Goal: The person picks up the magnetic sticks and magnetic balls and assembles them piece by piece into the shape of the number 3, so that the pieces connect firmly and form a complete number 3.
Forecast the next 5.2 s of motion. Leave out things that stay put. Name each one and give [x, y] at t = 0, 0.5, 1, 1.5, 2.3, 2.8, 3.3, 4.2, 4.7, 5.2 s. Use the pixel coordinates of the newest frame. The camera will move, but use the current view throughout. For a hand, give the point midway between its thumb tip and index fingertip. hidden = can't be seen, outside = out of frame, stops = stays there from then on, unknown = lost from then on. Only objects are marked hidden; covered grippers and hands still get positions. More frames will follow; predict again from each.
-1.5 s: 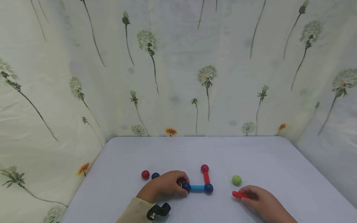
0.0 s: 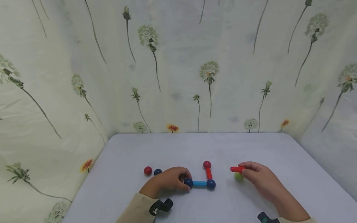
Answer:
red magnetic stick: [238, 169] [229, 161] [221, 156] [214, 155] [210, 156] [210, 156] [207, 156] stops
right hand: [244, 167] [235, 156] [227, 151] [222, 148] [218, 148] [217, 151] [213, 152] stops

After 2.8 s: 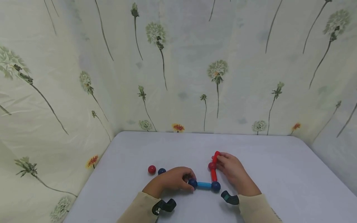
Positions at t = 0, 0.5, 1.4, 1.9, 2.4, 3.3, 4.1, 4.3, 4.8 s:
right hand: [223, 153] [219, 154] [221, 154] [219, 155] [220, 155] [230, 151] [239, 166] [239, 169] [243, 174]

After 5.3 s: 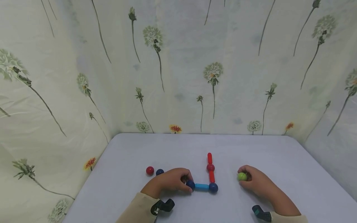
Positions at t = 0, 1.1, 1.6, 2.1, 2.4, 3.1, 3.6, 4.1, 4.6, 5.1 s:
green magnetic ball: [242, 177] [241, 176] [241, 174] [234, 170] [230, 168] [223, 159] [215, 150] [210, 148] [210, 150] [209, 152]
right hand: [243, 175] [242, 175] [241, 171] [235, 167] [233, 166] [227, 156] [220, 148] [216, 146] [217, 148] [217, 150]

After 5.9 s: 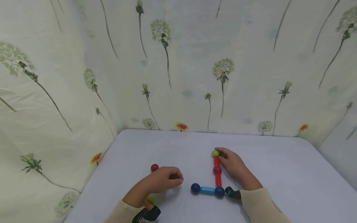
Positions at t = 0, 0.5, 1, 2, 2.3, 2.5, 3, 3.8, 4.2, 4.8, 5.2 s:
yellow-green magnetic stick: [152, 199] [151, 200] [151, 201] [151, 199] [153, 197] [156, 196] [166, 189] [180, 173] [186, 169] [192, 162] [196, 158]
left hand: [190, 179] [174, 203] [166, 201] [162, 198] [165, 196] [168, 195] [178, 188] [190, 173] [195, 169] [200, 163] [204, 159]

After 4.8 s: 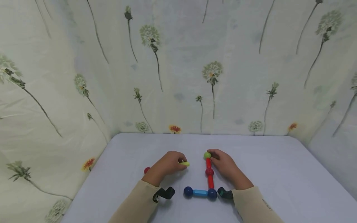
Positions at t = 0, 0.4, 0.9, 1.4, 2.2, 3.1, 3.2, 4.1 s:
yellow-green magnetic stick: [185, 164] [189, 160] [193, 157] [195, 156] stops
left hand: [193, 164] [197, 161] [200, 157] [203, 157] [204, 155] [202, 153] [201, 152] [177, 151]

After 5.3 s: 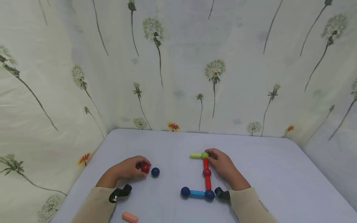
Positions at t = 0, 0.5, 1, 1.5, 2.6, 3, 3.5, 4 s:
red magnetic ball: [146, 168] [146, 168] [147, 166] [148, 162] [169, 156] [176, 155] [181, 154] [186, 154]
left hand: [157, 168] [157, 168] [158, 166] [159, 163] [178, 158] [185, 157] [190, 154] [195, 153]

